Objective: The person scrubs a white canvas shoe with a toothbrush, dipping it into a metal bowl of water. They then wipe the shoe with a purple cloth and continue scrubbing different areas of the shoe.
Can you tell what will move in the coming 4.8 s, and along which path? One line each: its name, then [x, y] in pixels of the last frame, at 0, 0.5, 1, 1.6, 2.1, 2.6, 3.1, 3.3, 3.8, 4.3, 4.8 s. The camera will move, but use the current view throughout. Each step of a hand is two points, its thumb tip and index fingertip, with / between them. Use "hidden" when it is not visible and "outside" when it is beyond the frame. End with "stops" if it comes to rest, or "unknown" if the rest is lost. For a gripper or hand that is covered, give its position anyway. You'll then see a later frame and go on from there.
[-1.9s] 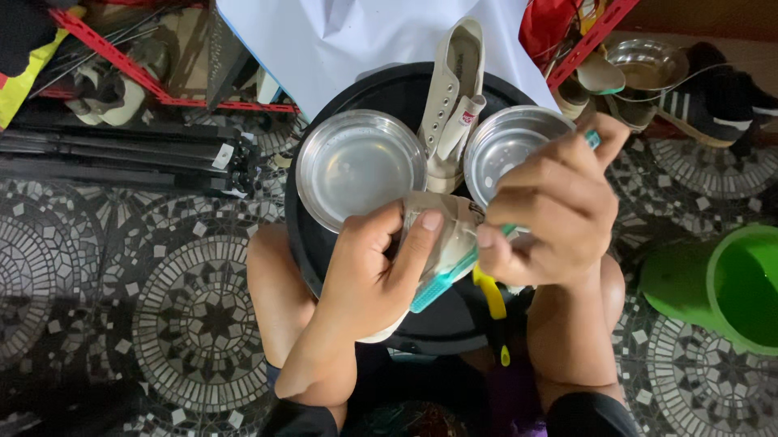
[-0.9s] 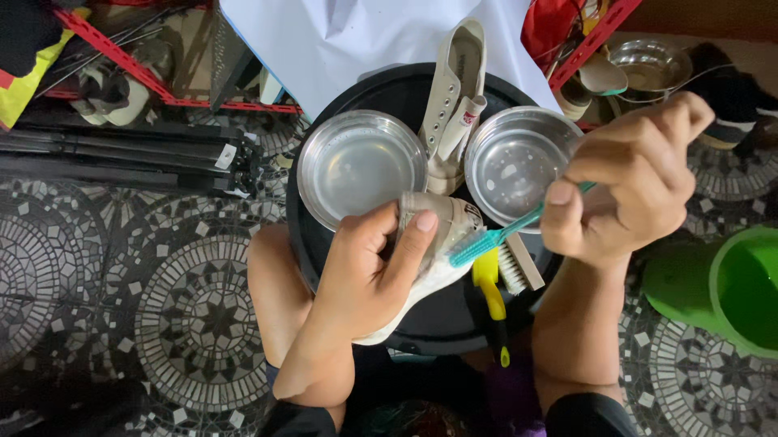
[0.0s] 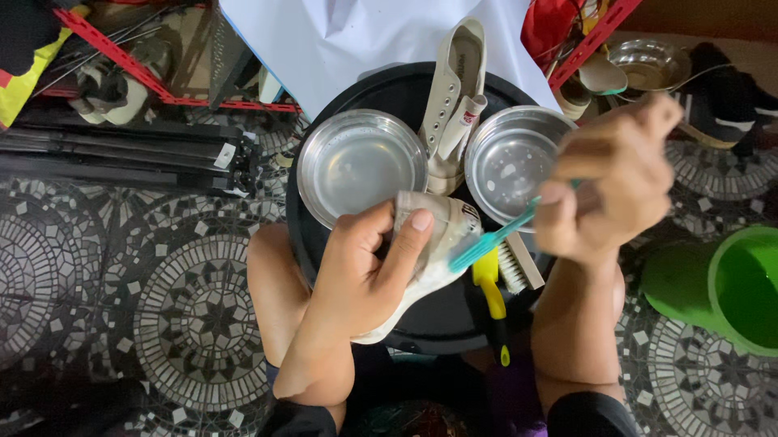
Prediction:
white canvas shoe: [429, 254] [425, 255] [424, 253] [427, 256] [429, 264] [425, 271] [349, 277] [334, 281] [321, 262] [344, 253] [362, 260]
teal toothbrush: [529, 215] [513, 234] [489, 245] [512, 227] [495, 215] [530, 213] [503, 158] [469, 165] [443, 179] [415, 186] [421, 208]
left hand: [422, 219]/[400, 258] [415, 218]/[382, 260] [418, 217]/[396, 254] [419, 223]/[388, 262] [427, 228]/[396, 268] [420, 239]/[394, 283] [320, 248]/[307, 305] [294, 261]/[294, 310] [273, 247]/[285, 283] [304, 226]/[324, 256] [339, 224]/[334, 273]
right hand: [549, 184]/[543, 178] [543, 192]/[536, 197] [499, 216]/[502, 213] [544, 184]/[536, 186] [505, 160]/[505, 176] [554, 155]/[548, 173] [524, 161]/[528, 148] [490, 172]/[496, 157] [468, 187]/[473, 174] [432, 187]/[434, 182] [492, 272]/[503, 261]

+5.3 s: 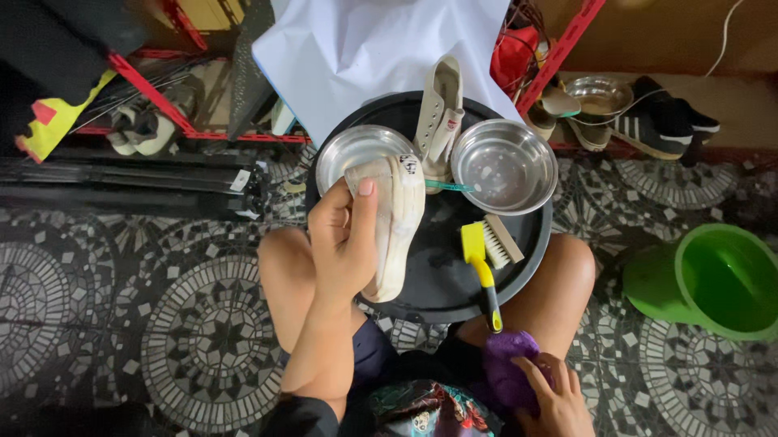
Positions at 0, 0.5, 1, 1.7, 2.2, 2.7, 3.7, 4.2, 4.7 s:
white canvas shoe: [391, 221] [417, 258] [395, 277] [381, 282] [395, 292] [389, 305] [417, 320] [397, 312] [395, 297]
purple cloth: [511, 368] [577, 374] [450, 304] [421, 381] [523, 364] [453, 378] [470, 330] [557, 353] [514, 372]
left hand: [366, 187]/[373, 218] [388, 249]/[392, 268] [407, 293]/[419, 283] [332, 279]/[371, 263] [361, 309]/[366, 324] [419, 349]/[389, 346] [415, 346]/[405, 341] [372, 332]/[359, 331] [365, 311]/[354, 311]
right hand: [517, 411]/[515, 359] [602, 400]/[619, 347] [426, 314]/[444, 265] [440, 407]/[417, 361] [537, 398]/[558, 329] [446, 343]/[434, 291] [480, 294]/[462, 285] [628, 335]/[601, 294] [474, 388]/[473, 343]

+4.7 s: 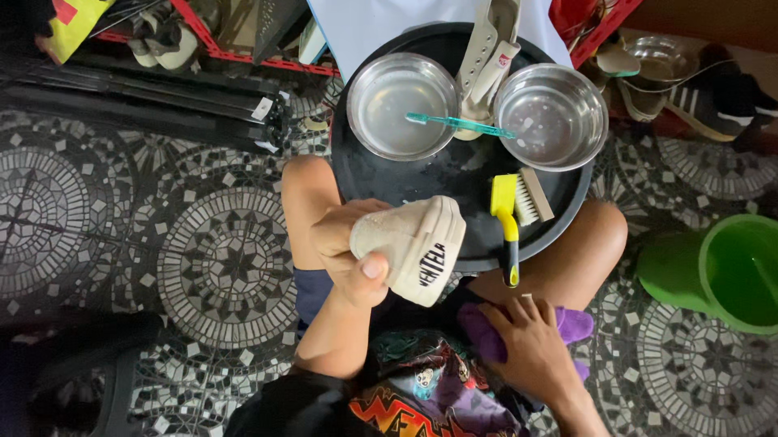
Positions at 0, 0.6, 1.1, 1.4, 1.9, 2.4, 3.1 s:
white canvas shoe: [412, 246] [419, 245] [431, 229] [485, 163] [497, 151] [496, 143] [464, 172]
left hand: [379, 256]/[365, 258] [389, 260]/[375, 260] [406, 329]/[374, 319] [426, 278]/[391, 277] [431, 230]/[415, 238] [414, 241]/[420, 226] [389, 226]/[379, 242]
right hand: [478, 349]/[481, 305] [487, 321]/[472, 285] [460, 266]/[429, 210] [454, 257]/[488, 163] [448, 258]/[497, 160] [455, 262]/[513, 152] [442, 287]/[491, 173]

